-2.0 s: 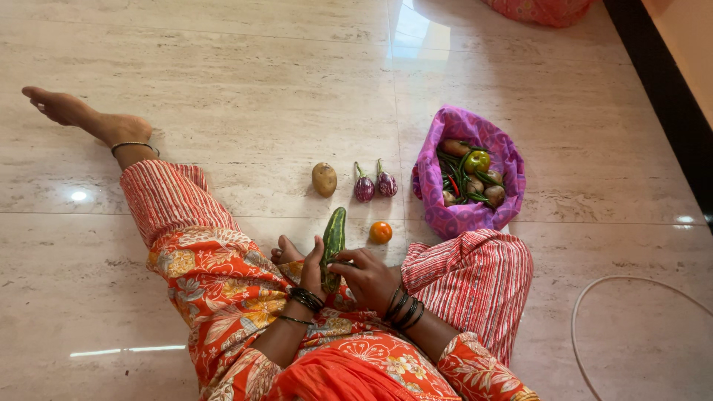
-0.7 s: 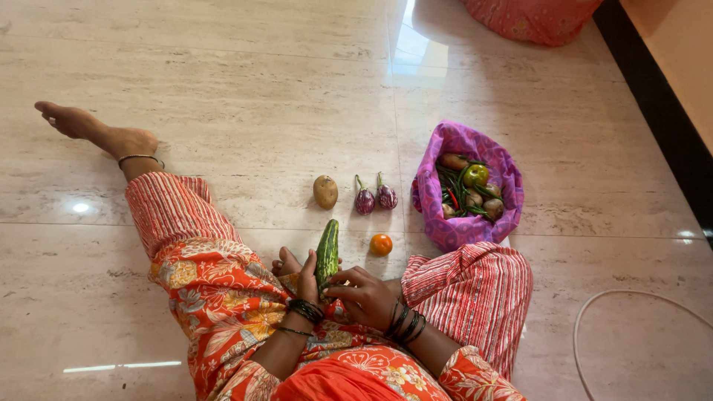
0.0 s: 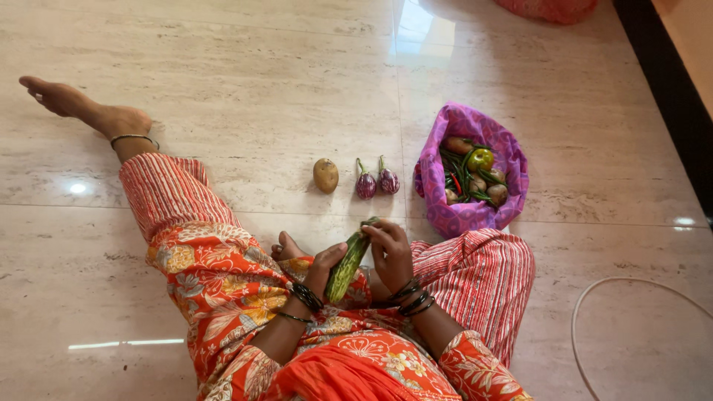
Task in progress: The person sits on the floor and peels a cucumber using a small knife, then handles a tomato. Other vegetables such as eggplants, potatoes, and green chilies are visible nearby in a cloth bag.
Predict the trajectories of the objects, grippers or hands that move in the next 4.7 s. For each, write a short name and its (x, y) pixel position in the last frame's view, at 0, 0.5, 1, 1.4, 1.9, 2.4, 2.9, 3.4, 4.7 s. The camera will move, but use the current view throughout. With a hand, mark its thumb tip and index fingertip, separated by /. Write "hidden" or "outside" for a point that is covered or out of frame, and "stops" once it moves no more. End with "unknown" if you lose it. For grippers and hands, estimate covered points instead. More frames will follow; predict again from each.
striped green cucumber: (349, 264) (340, 254) (328, 242) (334, 240) (348, 262) (339, 253) (329, 244) (326, 240) (323, 241)
small dark green scrubbing pad: (368, 227) (349, 241) (328, 275) (330, 271) (363, 231) (346, 245) (331, 271) (332, 265) (346, 243)
left hand: (342, 245)/(355, 250) (327, 239)/(343, 239) (312, 235)/(330, 241) (316, 233)/(337, 244) (338, 244)/(355, 251) (324, 239)/(342, 241) (309, 236)/(333, 244) (312, 233)/(323, 232) (336, 246)/(315, 229)
right hand: (375, 239)/(366, 225) (359, 251)/(349, 238) (343, 286)/(326, 281) (342, 286)/(326, 278) (372, 243)/(363, 230) (356, 257)/(346, 248) (341, 287)/(326, 279) (341, 284)/(329, 269) (354, 250)/(351, 239)

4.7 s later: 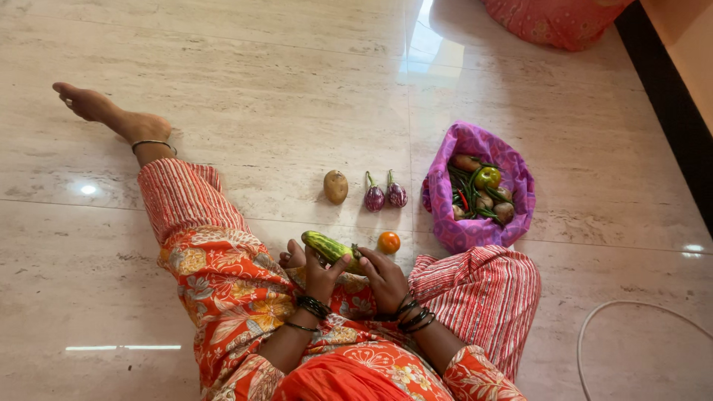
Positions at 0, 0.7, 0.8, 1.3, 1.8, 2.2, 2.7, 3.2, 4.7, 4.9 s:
striped green cucumber: (333, 251) (331, 249) (326, 248) (327, 252) (342, 254) (323, 230) (297, 188) (300, 189) stops
small orange tomato: (389, 242) (389, 242) (389, 242) (389, 242) (389, 242) (389, 242) (389, 242) (389, 241) (357, 234) (357, 234)
small dark green scrubbing pad: (356, 253) (363, 261) (360, 258) (357, 259) (368, 270) (368, 261) (413, 227) hidden hidden hidden
left hand: (346, 255)/(326, 238) (347, 255)/(315, 235) (341, 252)/(303, 236) (341, 253)/(321, 241) (354, 259)/(334, 243) (336, 227)/(309, 209) (313, 182)/(289, 174) (312, 190)/(293, 173) (317, 190)/(300, 176) (336, 213)/(323, 196)
right hand: (364, 260)/(361, 249) (372, 255)/(361, 249) (370, 260)/(364, 248) (357, 267)/(351, 247) (373, 249)/(356, 266) (370, 249)/(364, 258) (403, 237)/(414, 218) (387, 256)/(394, 230) (493, 179)/(514, 170) (491, 175)/(512, 170)

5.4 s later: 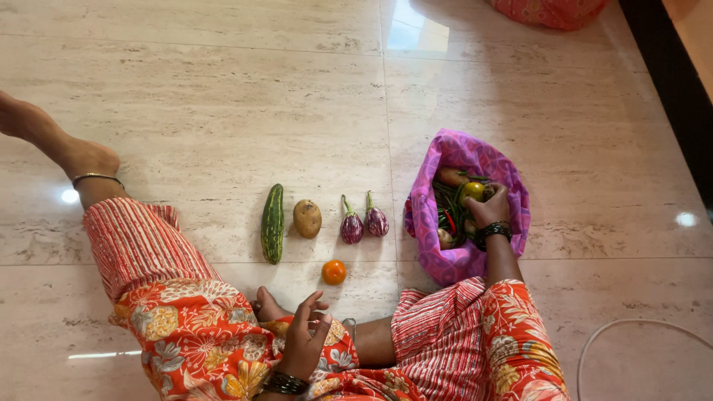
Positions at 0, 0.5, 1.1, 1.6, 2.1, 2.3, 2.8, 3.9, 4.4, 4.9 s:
large green-yellow tomato: (472, 194) (437, 211) (337, 301) (349, 328) (326, 307) (334, 318) (326, 310) (319, 303) (336, 312) (329, 304)
small dark green scrubbing pad: hidden hidden (374, 299) (361, 307) (333, 316) (341, 312) (337, 316) (331, 319) (340, 312) (337, 313)
left hand: (329, 316)/(321, 292) (342, 309)/(342, 292) (331, 307)/(337, 297) (349, 338)/(347, 316) (322, 309)/(325, 302) (335, 325)/(336, 314) (323, 316)/(323, 304) (315, 306)/(309, 293) (338, 322)/(335, 301) (323, 310)/(319, 299)
right hand: (467, 198)/(493, 185) (441, 217)/(448, 197) (368, 301)/(372, 284) (363, 317)/(359, 301) (328, 351)/(333, 309) (349, 331)/(345, 302) (345, 329)/(338, 312) (339, 334)/(330, 321) (351, 327)/(341, 315) (343, 336)/(335, 318)

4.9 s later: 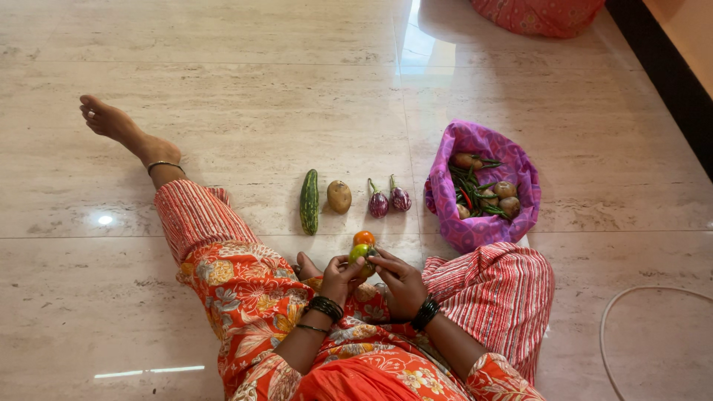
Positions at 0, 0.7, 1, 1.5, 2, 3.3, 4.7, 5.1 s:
large green-yellow tomato: (362, 260) (373, 276) (362, 261) (380, 274) (358, 258) (377, 275) (365, 263) (363, 266)
left hand: (359, 258)/(353, 257) (382, 280)/(371, 259) (361, 261)/(354, 245) (376, 276)/(374, 258) (359, 258)/(360, 251) (378, 283)/(373, 255) (361, 264)/(358, 245) (360, 262)/(361, 251)
right hand: (378, 274)/(370, 260) (384, 265)/(375, 257) (385, 265)/(378, 253) (393, 258)/(383, 249) (374, 271)/(375, 250) (387, 264)/(378, 255) (384, 265)/(381, 251) (382, 272)/(370, 261)

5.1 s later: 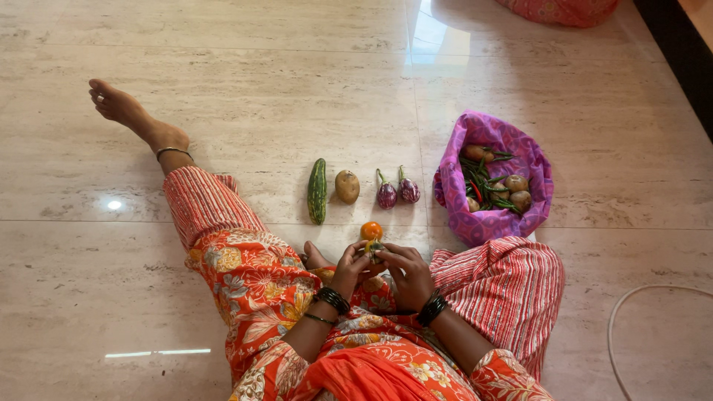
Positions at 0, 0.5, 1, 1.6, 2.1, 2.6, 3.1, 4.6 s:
small dark green scrubbing pad: (374, 250) (386, 245) (382, 246) (382, 248) (377, 249) (389, 245) (385, 247) (385, 256)
left hand: (367, 253)/(369, 242) (366, 256)/(370, 239) (379, 261)/(378, 248) (366, 249)/(358, 234) (383, 273)/(373, 250) (369, 248)/(364, 240) (373, 254)/(380, 246) (367, 251)/(365, 237)
right hand: (389, 263)/(378, 251) (394, 254)/(389, 241) (392, 256)/(386, 245) (389, 260)/(385, 244) (390, 259)/(381, 247) (397, 253)/(392, 238) (395, 258)/(388, 242) (391, 260)/(386, 245)

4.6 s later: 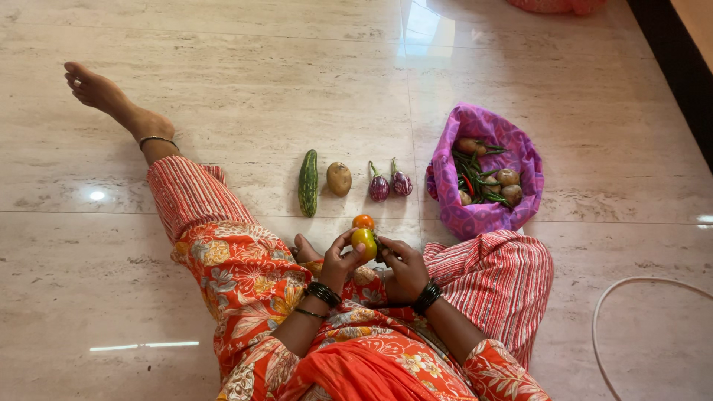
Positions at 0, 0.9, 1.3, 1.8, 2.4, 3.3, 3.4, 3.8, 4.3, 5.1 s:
large green-yellow tomato: (362, 245) (372, 248) (361, 243) (370, 253) (363, 252) (363, 248) (372, 260) (366, 253) (364, 250) (349, 236)
left hand: (360, 244)/(358, 229) (367, 251)/(366, 233) (361, 243)/(355, 229) (371, 256)/(365, 237) (364, 255)/(361, 236) (363, 250)/(358, 231) (373, 264)/(371, 242) (366, 251)/(364, 242) (365, 249)/(361, 239) (345, 236)/(340, 226)
right hand: (384, 252)/(379, 238) (390, 248)/(384, 238) (382, 256)/(375, 242) (388, 249)/(383, 236) (382, 256)/(375, 244) (384, 252)/(379, 239) (387, 249)/(381, 238) (382, 252)/(374, 240) (384, 252)/(378, 240) (376, 261)/(368, 248)

